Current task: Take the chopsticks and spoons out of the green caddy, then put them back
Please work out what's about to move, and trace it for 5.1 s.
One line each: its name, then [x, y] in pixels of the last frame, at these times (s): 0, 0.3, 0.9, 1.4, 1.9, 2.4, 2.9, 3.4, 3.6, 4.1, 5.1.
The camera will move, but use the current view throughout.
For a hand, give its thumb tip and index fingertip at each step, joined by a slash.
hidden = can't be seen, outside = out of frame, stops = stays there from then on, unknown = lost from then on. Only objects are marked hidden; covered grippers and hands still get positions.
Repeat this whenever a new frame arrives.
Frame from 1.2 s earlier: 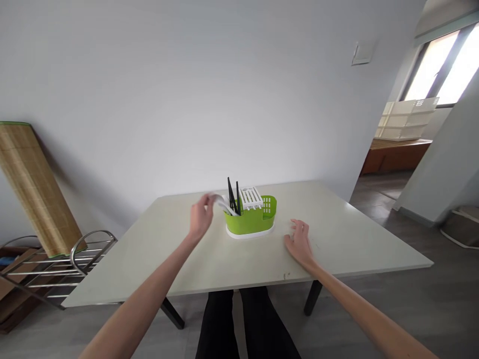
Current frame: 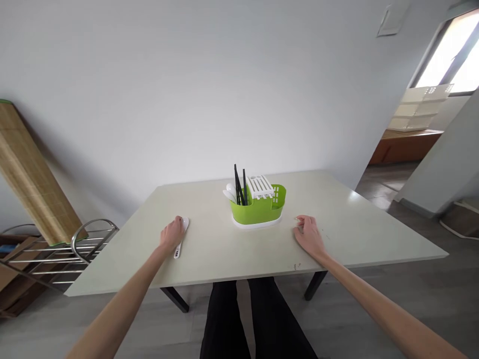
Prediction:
white spoon: [182, 237] [188, 234] [188, 234] [188, 234] [188, 234] [188, 234] [185, 244] hidden hidden hidden [198, 229]
white spoon: [231, 191] [231, 191] [231, 188] [216, 169] [194, 211] [178, 244] hidden hidden hidden hidden [186, 232]
white spoon: [228, 195] [228, 195] [226, 191] [212, 175] [160, 246] [165, 252] [172, 242] [181, 229] stops
pair of black chopsticks: [239, 186] [239, 186] [239, 186] [239, 186] [239, 186] [239, 186] [239, 186] [239, 186] [239, 186] [240, 183] [168, 230]
pair of black chopsticks: [239, 187] [239, 187] [239, 187] [239, 187] [239, 187] [239, 187] [239, 187] [239, 187] [239, 187] [241, 184] [169, 230]
pair of black chopsticks: [245, 187] [245, 187] [245, 187] [245, 187] [245, 187] [245, 187] [245, 187] [245, 187] [245, 187] [245, 185] [170, 232]
left hand: [181, 222]/[182, 222] [186, 213]/[185, 212] [233, 181]/[233, 190] [194, 152]/[202, 158] [183, 210]/[176, 214] [187, 215]/[177, 221] [198, 209]/[188, 210] [212, 216]/[204, 214] [214, 213]/[205, 210] [246, 166]/[239, 174] unknown

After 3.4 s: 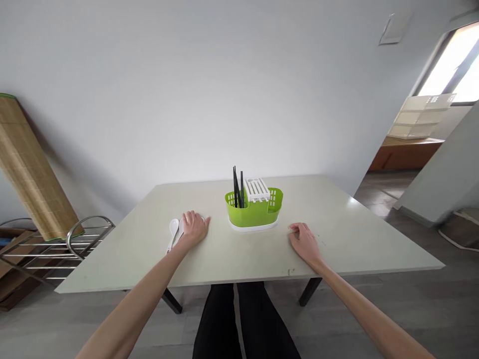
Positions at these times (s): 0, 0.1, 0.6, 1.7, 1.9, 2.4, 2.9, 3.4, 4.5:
green utensil caddy: [254, 208] [254, 208] [254, 208] [254, 208] [254, 208] [254, 208] [254, 208] [251, 200] [184, 191]
pair of black chopsticks: [237, 188] [237, 188] [237, 186] [161, 232] [145, 242] [152, 249] [154, 235] stops
pair of black chopsticks: [237, 189] [237, 189] [238, 187] [162, 232] [146, 242] [153, 249] [155, 235] stops
pair of black chopsticks: [242, 189] [242, 189] [241, 188] [163, 234] [148, 243] [153, 250] [156, 237] stops
left hand: [209, 217]/[202, 215] [212, 214]/[203, 211] [245, 168]/[238, 176] unknown

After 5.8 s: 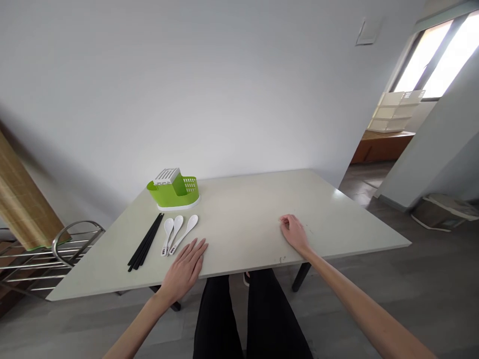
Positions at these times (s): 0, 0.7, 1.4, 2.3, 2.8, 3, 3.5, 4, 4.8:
pair of black chopsticks: [146, 242] [146, 242] [146, 242] [156, 226] [136, 232] [133, 231] [130, 209] [225, 214] [221, 215]
pair of black chopsticks: [147, 242] [147, 242] [147, 242] [156, 227] [136, 232] [133, 232] [129, 210] [226, 216] [226, 221]
pair of black chopsticks: [148, 243] [148, 243] [148, 243] [159, 224] [140, 228] [138, 226] [138, 203] [227, 205] [238, 195]
left hand: [202, 263]/[211, 246] [173, 188]/[168, 175] [171, 191]/[166, 180] [152, 242]/[145, 238] [127, 249]/[124, 251] [121, 253]/[122, 250] [126, 227]/[124, 228] [216, 230]/[218, 230] [218, 233]/[214, 223]

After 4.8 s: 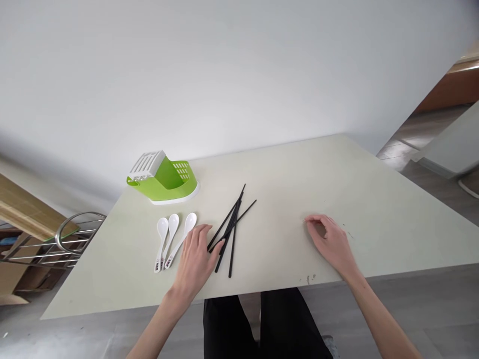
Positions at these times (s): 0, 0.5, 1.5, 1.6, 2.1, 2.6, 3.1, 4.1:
green utensil caddy: [163, 182] [163, 182] [163, 182] [163, 182] [163, 182] [163, 182] [163, 182] [231, 158]
white spoon: [183, 236] [183, 236] [251, 216] [272, 221] [283, 223] [279, 234] stops
white spoon: [170, 237] [170, 237] [250, 216] [270, 220] [281, 221] [267, 235] stops
white spoon: [161, 240] [161, 240] [248, 216] [269, 218] [278, 219] [266, 230] stops
left hand: [219, 243]/[213, 227] [181, 249]/[150, 240] [243, 233]/[243, 229] [263, 234]/[263, 231] [271, 236]/[273, 222] [230, 217]/[223, 197] [151, 178]/[152, 164] [235, 146]/[234, 136]

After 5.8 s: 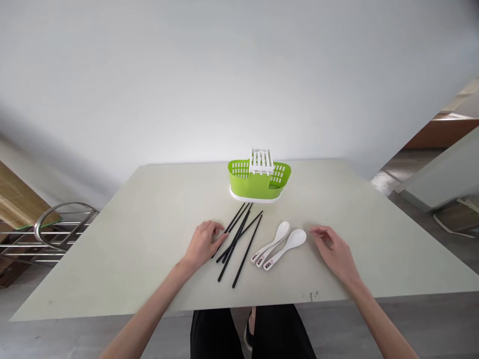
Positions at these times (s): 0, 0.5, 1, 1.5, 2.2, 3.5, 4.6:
pair of black chopsticks: [231, 224] [206, 230] [196, 232] [189, 226] [219, 225] [255, 245] [252, 153]
left hand: [226, 234]/[223, 232] [197, 238]/[199, 242] [184, 242]/[185, 251] [176, 239]/[180, 246] [219, 234]/[216, 236] [248, 229]/[248, 233] [256, 153]/[248, 154]
right hand: [314, 233]/[311, 232] [277, 200]/[269, 186] [284, 206]/[275, 193] [296, 211]/[287, 194] [269, 260]/[260, 256] [270, 283]/[262, 312] [328, 236]/[320, 233]

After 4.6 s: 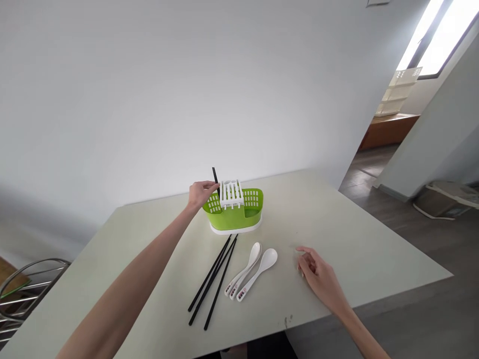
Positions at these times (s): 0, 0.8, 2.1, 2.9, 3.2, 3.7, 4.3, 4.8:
white spoon: [246, 266] [246, 266] [246, 253] [250, 252] [250, 263] stops
pair of black chopsticks: [212, 275] [212, 275] [212, 275] [212, 275] [225, 250] [213, 264] [186, 253] [144, 260]
left hand: [222, 184]/[217, 186] [207, 201]/[212, 202] [246, 254]/[242, 262] [249, 259]/[248, 261] [230, 255]/[228, 258] [206, 271]/[204, 275] [180, 262]/[182, 266] [152, 271]/[153, 269]
right hand: [298, 256]/[295, 252] [300, 259]/[298, 255] [302, 257]/[299, 257] [300, 260]/[298, 259] [301, 259]/[298, 259] [301, 259]/[299, 259] [302, 262]/[300, 260] [280, 265]/[280, 263]

